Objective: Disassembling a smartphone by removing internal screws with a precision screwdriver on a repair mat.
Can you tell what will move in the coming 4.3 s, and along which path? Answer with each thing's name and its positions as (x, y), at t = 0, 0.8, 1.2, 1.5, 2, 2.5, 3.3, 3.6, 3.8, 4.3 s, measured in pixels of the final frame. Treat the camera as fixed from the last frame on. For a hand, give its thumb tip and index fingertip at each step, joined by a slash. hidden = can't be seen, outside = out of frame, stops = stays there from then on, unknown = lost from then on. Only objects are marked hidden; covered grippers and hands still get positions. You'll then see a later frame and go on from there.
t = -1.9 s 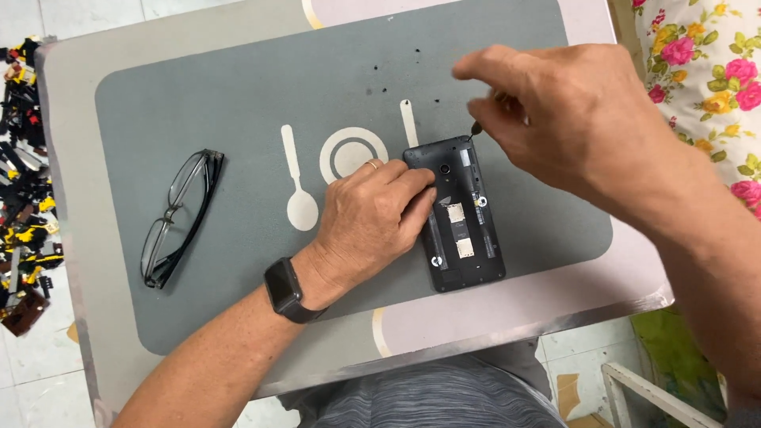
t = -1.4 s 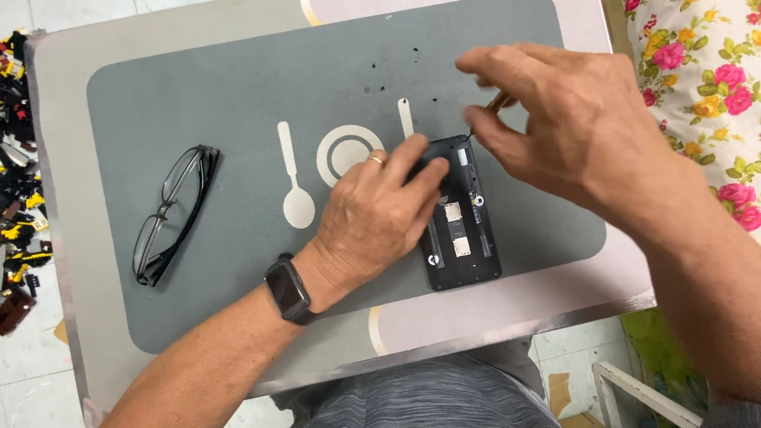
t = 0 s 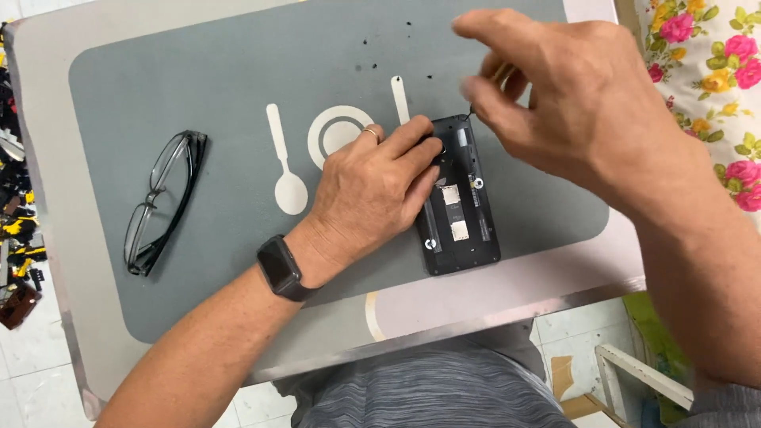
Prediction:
gold precision screwdriver: (499, 76) hidden hidden hidden (490, 80) (499, 83) (498, 72) (480, 67) (486, 74) (503, 72)
left hand: (430, 164)/(433, 143) (414, 153)/(422, 143) (416, 152)/(423, 143) (417, 153)/(424, 142) (421, 169)/(432, 150) (423, 194)/(428, 170) (479, 267)/(491, 222) (478, 257)/(483, 211) (472, 271)/(470, 208) (429, 195)/(421, 154)

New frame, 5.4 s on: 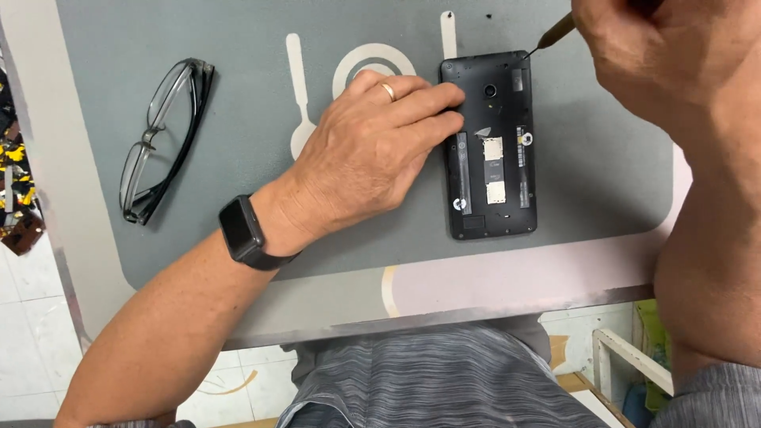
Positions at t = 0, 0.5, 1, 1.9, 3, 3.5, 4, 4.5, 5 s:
gold precision screwdriver: (562, 27) (563, 23) (573, 16) (593, 1) hidden hidden outside (605, 4) (596, 18)
right hand: outside/(668, 32) (627, 3)/(666, 23) unknown

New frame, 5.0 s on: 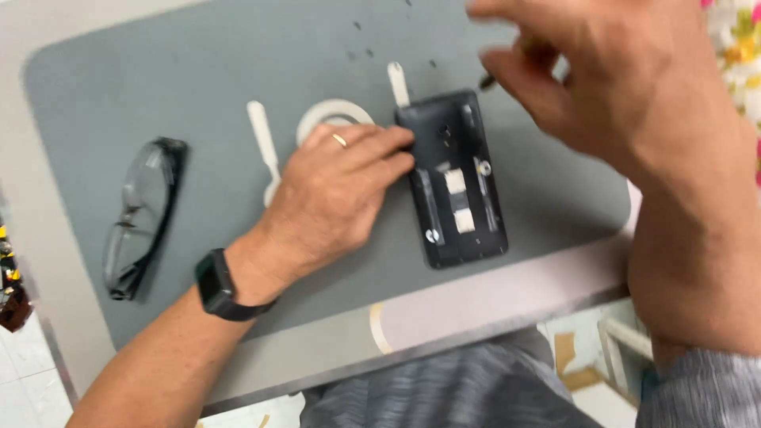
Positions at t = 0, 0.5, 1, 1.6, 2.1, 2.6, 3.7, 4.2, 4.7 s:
gold precision screwdriver: (521, 57) (497, 61) (510, 63) (514, 49) (510, 52) (517, 49) outside outside (544, 116)
tiny black screw: (369, 53) (369, 53) (369, 53) (369, 53) (369, 53) (369, 53) (369, 53) (368, 53) (441, 144)
right hand: (502, 48)/(488, 14) (550, 44)/(550, 70) (494, 44)/(471, 17) (522, 38)/(472, 5) (510, 48)/(475, 5) (496, 67)/(484, 9) outside outside (527, 110)/(574, 39)

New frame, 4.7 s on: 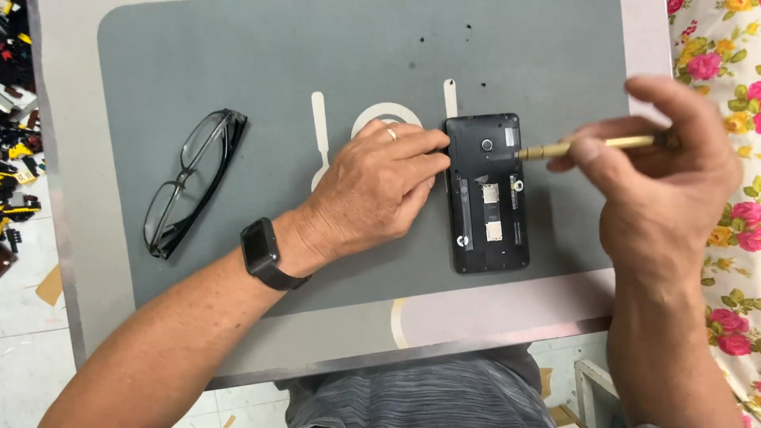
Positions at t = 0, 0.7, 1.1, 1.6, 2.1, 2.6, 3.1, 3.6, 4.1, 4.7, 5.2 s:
gold precision screwdriver: (589, 146) (543, 173) (544, 175) (519, 178) (499, 183) (476, 179) (474, 182) (483, 179) (477, 183) (470, 187) (490, 176)
tiny black screw: (487, 158) (460, 189) (461, 190) hidden hidden hidden hidden hidden hidden hidden hidden
left hand: (426, 165)/(442, 167) (432, 167)/(445, 169) (432, 168)/(446, 168) (431, 165)/(441, 170) (428, 172)/(442, 171) (412, 171)/(456, 166) (413, 163)/(478, 157) (411, 168)/(454, 172) (415, 169)/(456, 165) (422, 164)/(461, 165) (414, 165)/(452, 170)
right hand: (572, 139)/(626, 84) (530, 172)/(564, 126) (524, 176)/(559, 128) (503, 178)/(488, 153) (462, 173)/(459, 157) (474, 174)/(458, 155) (485, 178)/(443, 165) (452, 167)/(446, 145) (470, 156)/(449, 152) (495, 183)/(428, 156) (467, 156)/(450, 145)

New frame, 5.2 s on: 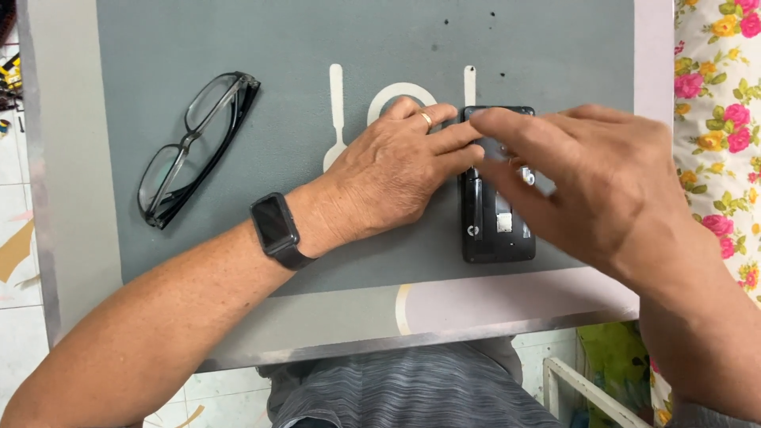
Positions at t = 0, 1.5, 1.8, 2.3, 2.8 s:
gold precision screwdriver: (515, 163) (501, 178) stops
left hand: (429, 150)/(468, 158) (461, 182)/(477, 152) (463, 182)/(482, 146) (454, 150)/(466, 151) (437, 143)/(471, 148)
right hand: (492, 142)/(479, 128) (525, 166)/(487, 154) (518, 162)/(492, 158) (486, 141)/(498, 124) (529, 171)/(480, 148)

